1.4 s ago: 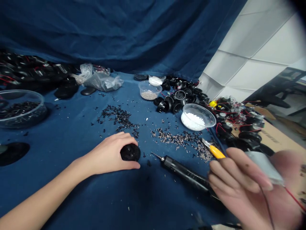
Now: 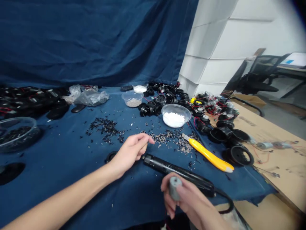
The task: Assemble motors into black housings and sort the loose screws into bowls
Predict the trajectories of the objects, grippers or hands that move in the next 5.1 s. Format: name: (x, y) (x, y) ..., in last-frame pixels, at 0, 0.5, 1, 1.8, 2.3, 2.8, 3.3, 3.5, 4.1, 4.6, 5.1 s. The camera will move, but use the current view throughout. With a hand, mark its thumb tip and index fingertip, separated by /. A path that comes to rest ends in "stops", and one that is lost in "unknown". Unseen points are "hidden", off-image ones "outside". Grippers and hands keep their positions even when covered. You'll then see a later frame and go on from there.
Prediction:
silver motor with red wires: (175, 188) (124, 185) (124, 177) (136, 181) (137, 184) (136, 184) (135, 186) (135, 184) (142, 174) (140, 175) (145, 174)
tiny white plastic gear: hidden (118, 168) (117, 167) (124, 173) (129, 177) (126, 177) (123, 177) (130, 174) hidden hidden hidden
left hand: (150, 136)/(154, 144) (121, 148)/(132, 146) (116, 148)/(134, 150) (133, 160)/(137, 146) (135, 165)/(141, 152) (136, 168)/(144, 157) (131, 174)/(143, 159) (127, 173)/(140, 160) (131, 176)/(133, 179) (129, 172)/(127, 176) (129, 179)/(126, 183)
right hand: (175, 182)/(162, 192) (116, 177)/(116, 194) (115, 170)/(115, 178) (123, 186)/(126, 189) (125, 187)/(124, 193) (125, 186)/(126, 195) (124, 187)/(125, 197) (125, 189)/(129, 198) (141, 168)/(135, 178) (136, 178)/(134, 165) (145, 170)/(141, 166)

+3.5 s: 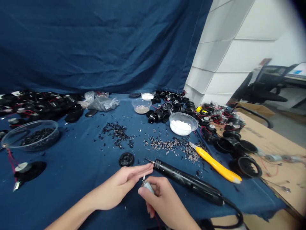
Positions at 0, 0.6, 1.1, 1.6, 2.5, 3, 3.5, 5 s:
silver motor with red wires: (148, 188) (155, 179) (153, 179) (159, 178) (156, 181) (151, 186) (149, 187) (148, 186)
left hand: (142, 176)/(153, 166) (143, 180)/(145, 183) (142, 176)/(139, 180) (143, 182)/(139, 186) (143, 187)/(141, 190) (147, 193)/(142, 194) (145, 192)/(141, 193) (143, 188)/(137, 194)
right hand: (139, 191)/(143, 200) (155, 173)/(148, 182) (150, 181)/(146, 170) (159, 175)/(153, 171) (150, 185)/(149, 185) (147, 190)/(147, 191) (144, 192)/(145, 193) (139, 191)/(150, 192)

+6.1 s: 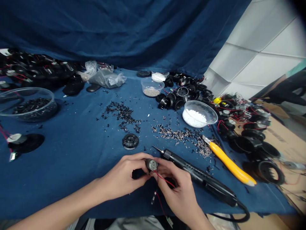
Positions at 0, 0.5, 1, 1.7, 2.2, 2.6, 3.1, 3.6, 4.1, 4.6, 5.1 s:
silver motor with red wires: (152, 165) (153, 171) (158, 166) (155, 170) (156, 170) (155, 171) (155, 169) (155, 171) (154, 168) (162, 164) (166, 162)
left hand: (150, 175)/(151, 180) (149, 180)/(150, 185) (152, 177)/(149, 179) (146, 175)/(143, 179) (146, 175)/(145, 179) (147, 176)/(144, 180) (147, 174)/(142, 179) (148, 176)/(143, 179) (147, 172)/(142, 177) (145, 175)/(145, 177) (153, 175)/(151, 174)
right hand: (157, 176)/(153, 161) (159, 171)/(153, 169) (154, 169)/(152, 166) (151, 175)/(151, 174) (150, 173)/(152, 176) (147, 173)/(153, 178) (147, 169)/(156, 176) (146, 172)/(153, 175) (144, 171)/(153, 173) (157, 170)/(156, 168) (161, 167)/(160, 170)

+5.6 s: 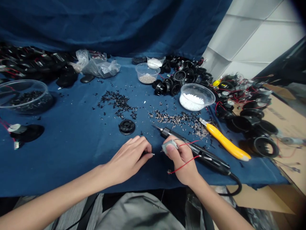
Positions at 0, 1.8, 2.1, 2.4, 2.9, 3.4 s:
silver motor with red wires: (170, 146) (141, 136) (141, 136) (141, 136) hidden hidden
tiny white plastic gear: (153, 155) hidden hidden (155, 145) (155, 136) (152, 138)
yellow utility knife: (224, 141) (221, 136) (219, 136) (216, 135) (201, 163) (184, 165)
right hand: (166, 144)/(164, 152) (227, 133)/(223, 133) (224, 135)/(221, 135) (214, 136)/(216, 133) (194, 167)/(194, 147) (175, 166)/(175, 150)

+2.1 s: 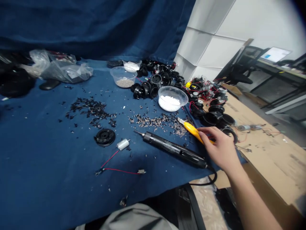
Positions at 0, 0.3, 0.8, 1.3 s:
tiny white plastic gear: hidden (133, 158) (134, 146) (131, 149)
yellow utility knife: (197, 133) (194, 132) (183, 163) (168, 169)
right hand: (200, 132)/(198, 132) (192, 134)/(194, 131) (177, 171)/(175, 150) (159, 174)/(157, 157)

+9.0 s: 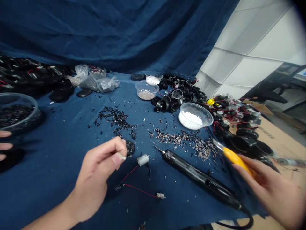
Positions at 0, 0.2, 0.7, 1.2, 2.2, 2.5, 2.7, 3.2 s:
silver motor with red wires: (143, 160) (143, 160) (139, 161) (140, 167) (155, 193) (150, 190) (146, 187) (139, 184)
tiny white plastic gear: (124, 158) hidden hidden hidden hidden (143, 176) (143, 183) hidden
yellow utility knife: (238, 162) (230, 161) (232, 170) stops
left hand: (122, 149)/(116, 166) (119, 146)/(105, 162) (124, 165)/(119, 169) (124, 169)/(123, 171) (135, 174)/(138, 178) (142, 177)/(143, 178) (145, 186)/(142, 189) (144, 184)/(141, 189)
right hand: (238, 168)/(234, 157) (229, 166)/(227, 157) (150, 164)/(140, 157) (150, 170)/(155, 160) (161, 201)/(160, 193) (163, 200)/(156, 188) (154, 198)/(154, 184) (148, 195)/(147, 183)

